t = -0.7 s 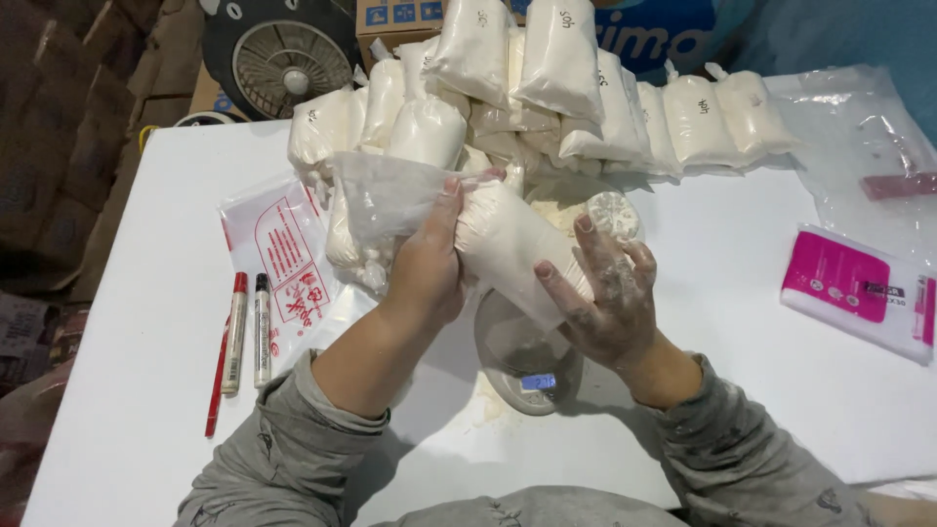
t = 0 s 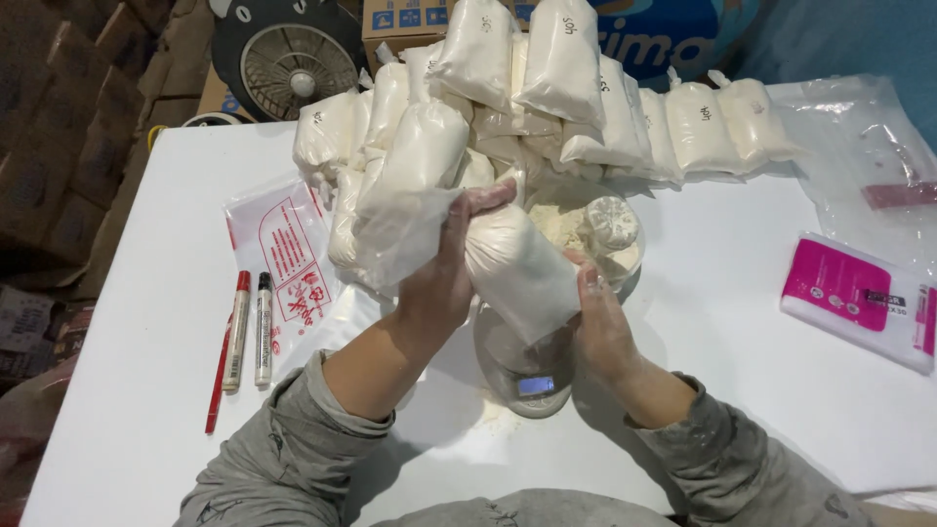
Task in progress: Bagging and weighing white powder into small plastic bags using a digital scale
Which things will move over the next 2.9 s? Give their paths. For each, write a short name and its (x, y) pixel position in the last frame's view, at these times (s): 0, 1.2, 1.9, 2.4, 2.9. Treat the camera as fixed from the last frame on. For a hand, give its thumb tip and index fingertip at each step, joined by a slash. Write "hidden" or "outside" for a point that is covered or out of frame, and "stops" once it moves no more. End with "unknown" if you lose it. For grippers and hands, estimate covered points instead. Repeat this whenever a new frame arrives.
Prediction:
plastic bag of white powder: (515, 271) (524, 324) (550, 310) (544, 332) (544, 333)
left hand: (475, 216)/(491, 174) (563, 305)/(560, 302) (584, 325)/(603, 321) (576, 327)/(549, 311) (575, 312)/(586, 317)
right hand: (592, 264)/(552, 262) (614, 295)/(594, 244) (583, 286)/(535, 267) (600, 256)/(607, 297) (565, 300)/(574, 274)

